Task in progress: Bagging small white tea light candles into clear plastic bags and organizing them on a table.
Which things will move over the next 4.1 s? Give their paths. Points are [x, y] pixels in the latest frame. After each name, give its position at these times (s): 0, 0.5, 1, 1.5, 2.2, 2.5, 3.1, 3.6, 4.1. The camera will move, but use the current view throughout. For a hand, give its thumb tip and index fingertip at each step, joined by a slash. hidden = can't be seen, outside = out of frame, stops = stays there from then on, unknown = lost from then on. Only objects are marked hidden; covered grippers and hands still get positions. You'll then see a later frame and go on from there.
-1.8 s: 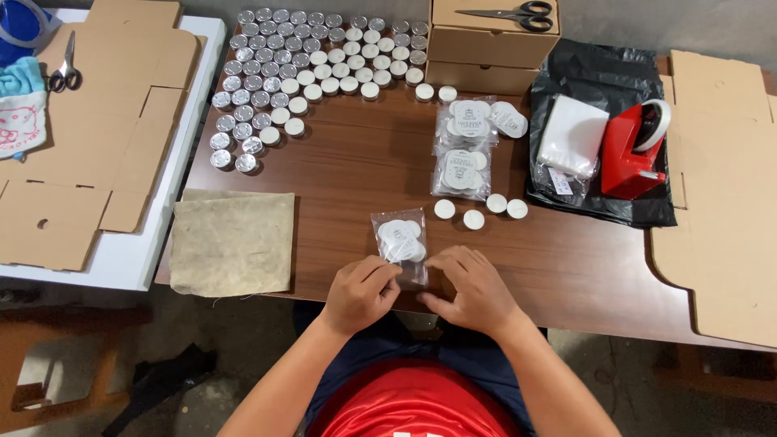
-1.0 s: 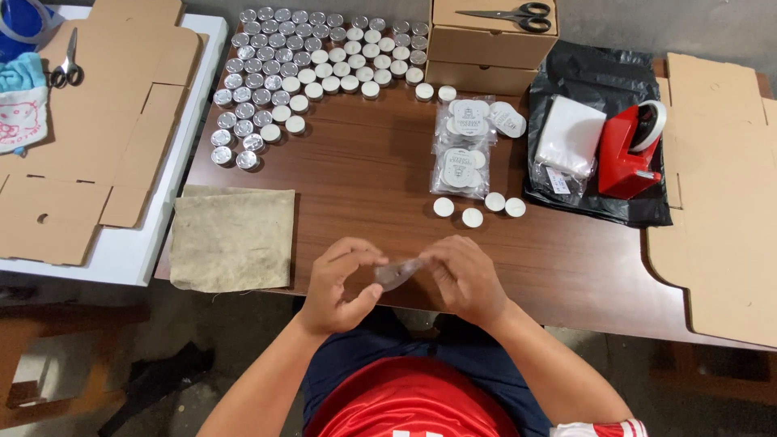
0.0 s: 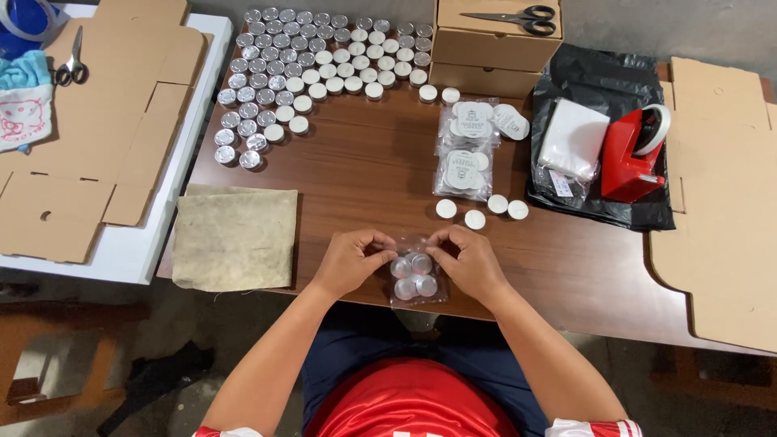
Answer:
clear bag of four candles with label: [414, 273] [414, 274] [417, 276] [416, 280] [415, 273] [420, 269] [428, 274] stops
left hand: [394, 257]/[395, 246] [395, 250]/[396, 235] [398, 265]/[402, 260] [397, 270]/[397, 268] [400, 278]/[401, 271] [414, 296]/[413, 279] [420, 298]/[425, 274] stops
right hand: [430, 250]/[429, 243] [437, 251]/[433, 243] [445, 256]/[439, 251] [437, 269]/[434, 265] [420, 292]/[415, 273] [427, 288]/[419, 280] [609, 220]/[610, 199] [658, 157]/[652, 174] [671, 172]/[661, 170]

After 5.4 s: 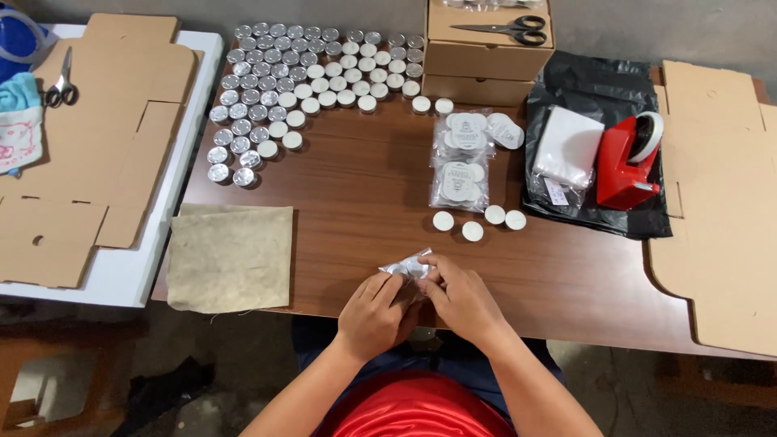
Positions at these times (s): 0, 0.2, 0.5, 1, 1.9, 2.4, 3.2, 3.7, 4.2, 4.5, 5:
clear bag of four candles with label: [408, 274] [407, 272] [406, 274] [411, 276] [412, 289] [421, 290] [463, 181] stops
left hand: [422, 304]/[410, 291] [421, 304]/[408, 294] [421, 302]/[412, 291] [421, 301]/[413, 291] [411, 321]/[399, 267] [401, 308]/[411, 261] [406, 292]/[396, 276] stops
right hand: [418, 281]/[416, 266] [420, 281]/[430, 273] [416, 270]/[428, 269] [422, 276]/[434, 268] [423, 309]/[418, 250] [429, 301]/[419, 285] [487, 194]/[484, 173] [574, 196]/[581, 176] [552, 190]/[557, 197] [560, 179]/[560, 182] [560, 190]/[562, 191]

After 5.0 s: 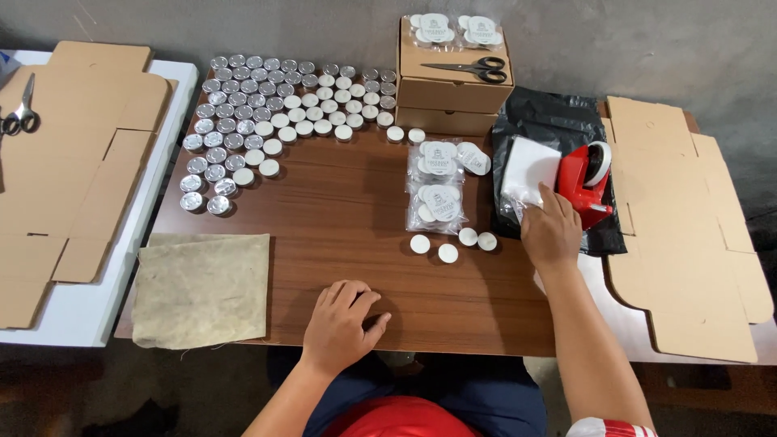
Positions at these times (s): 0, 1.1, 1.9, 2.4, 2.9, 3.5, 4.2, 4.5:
clear plastic bag: [524, 202] [406, 295] [365, 275] [354, 270] [359, 276] [354, 271] stops
white tea light candle: [448, 252] [448, 252] [448, 252] [446, 254] [394, 316] [385, 312] [389, 292] [345, 252]
left hand: [385, 314]/[375, 299] [394, 310]/[388, 310] [372, 297]/[374, 300] [360, 294]/[364, 297] [368, 291]/[372, 304] [365, 295]/[372, 292] [373, 301]/[372, 305] [369, 299]/[366, 306]
right hand: [527, 212]/[529, 213] [434, 291]/[428, 275] [385, 293]/[388, 294] [451, 276]/[451, 260] [397, 329]/[395, 304] [388, 323]/[381, 300] [398, 304]/[396, 300] [396, 309]/[392, 282]

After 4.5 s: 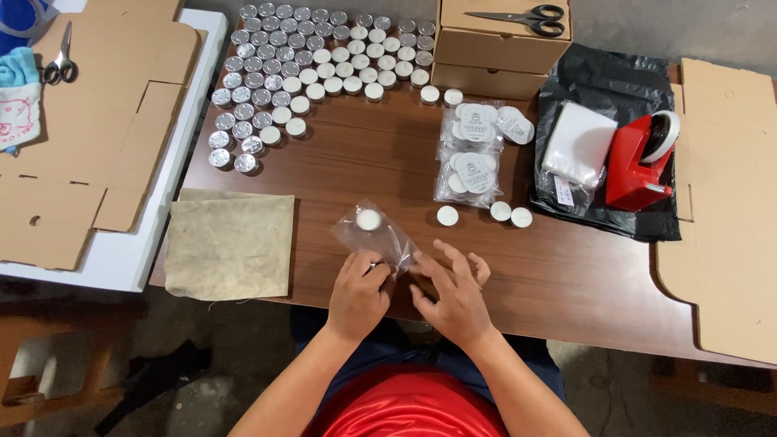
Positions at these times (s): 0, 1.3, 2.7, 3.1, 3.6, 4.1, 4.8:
clear plastic bag: [376, 239] [373, 233] [395, 246] [399, 243] [393, 239] stops
white tea light candle: [368, 220] [365, 221] [393, 228] [398, 227] [391, 223] [376, 232] [375, 232]
white tea light candle: [447, 216] [391, 255] [406, 245] [411, 245] [405, 239] [394, 221] [393, 221]
white tea light candle: [500, 211] [500, 211] [499, 224] [419, 296] [405, 269] [403, 241] [403, 241]
white tea light candle: [521, 217] [521, 217] [521, 217] [521, 217] [521, 217] [521, 217] [411, 287]
right hand: [417, 282]/[414, 255] [404, 266]/[412, 270] [496, 236]/[501, 226] [417, 312]/[418, 300] [418, 284]/[420, 283] [445, 264]/[448, 273] [411, 302]/[416, 293]

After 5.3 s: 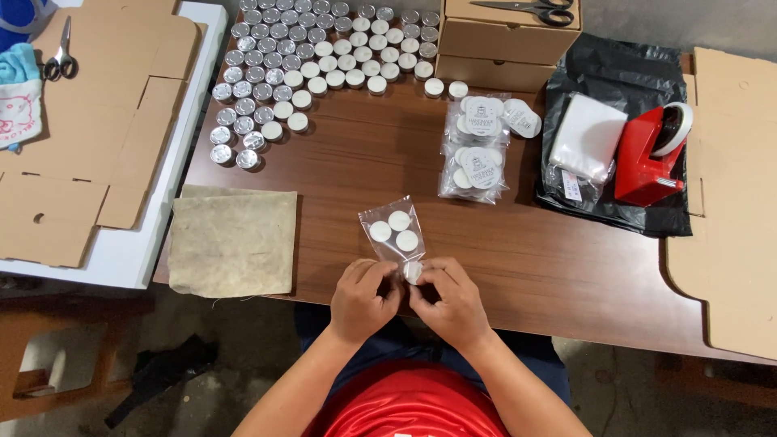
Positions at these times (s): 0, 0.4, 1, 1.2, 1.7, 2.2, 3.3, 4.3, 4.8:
white tea light candle: [398, 220] [401, 220] [393, 215] [394, 215] [380, 218] [383, 218] [387, 215] stops
white tea light candle: [407, 240] [408, 240] [401, 234] [401, 236] [391, 236] [395, 235] stops
white tea light candle: [413, 272] [403, 312] [426, 278] [419, 275] [402, 260] [395, 255] [382, 245] stops
round white printed label: hidden hidden hidden hidden hidden [521, 120] [521, 118] [491, 229] [422, 271]
left hand: [388, 275]/[397, 266] [399, 280]/[394, 270] [395, 272]/[395, 273] [393, 274]/[395, 273] [396, 274]/[400, 277] [399, 279]/[402, 281] [396, 274]/[395, 281] stops
right hand: [412, 283]/[422, 284] [406, 326]/[411, 311] [425, 292]/[428, 285] [420, 287]/[426, 281] [417, 266]/[425, 268] [407, 268]/[410, 249] [526, 145]/[528, 125] [497, 229]/[488, 227] [423, 277]/[422, 285]

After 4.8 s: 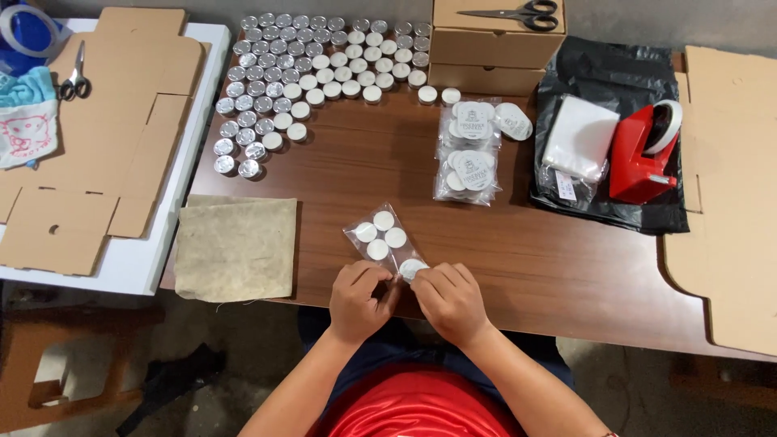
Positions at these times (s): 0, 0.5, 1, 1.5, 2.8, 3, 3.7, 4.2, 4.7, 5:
white tea light candle: [365, 232] [364, 233] [363, 234] [361, 235] [382, 228] stops
white tea light candle: [384, 220] [381, 219] [378, 220] [377, 221] [402, 222] stops
round white printed label: [413, 269] [400, 261] [398, 252] [387, 247] [402, 240] stops
right hand: [417, 278]/[417, 285] [420, 271]/[419, 279] [418, 269]/[412, 277] [411, 268]/[421, 253] [553, 213]/[554, 213] [594, 202]/[598, 198] [664, 156]/[662, 168] [684, 169]/[682, 182] [658, 190]/[650, 202] [657, 197]/[656, 220]

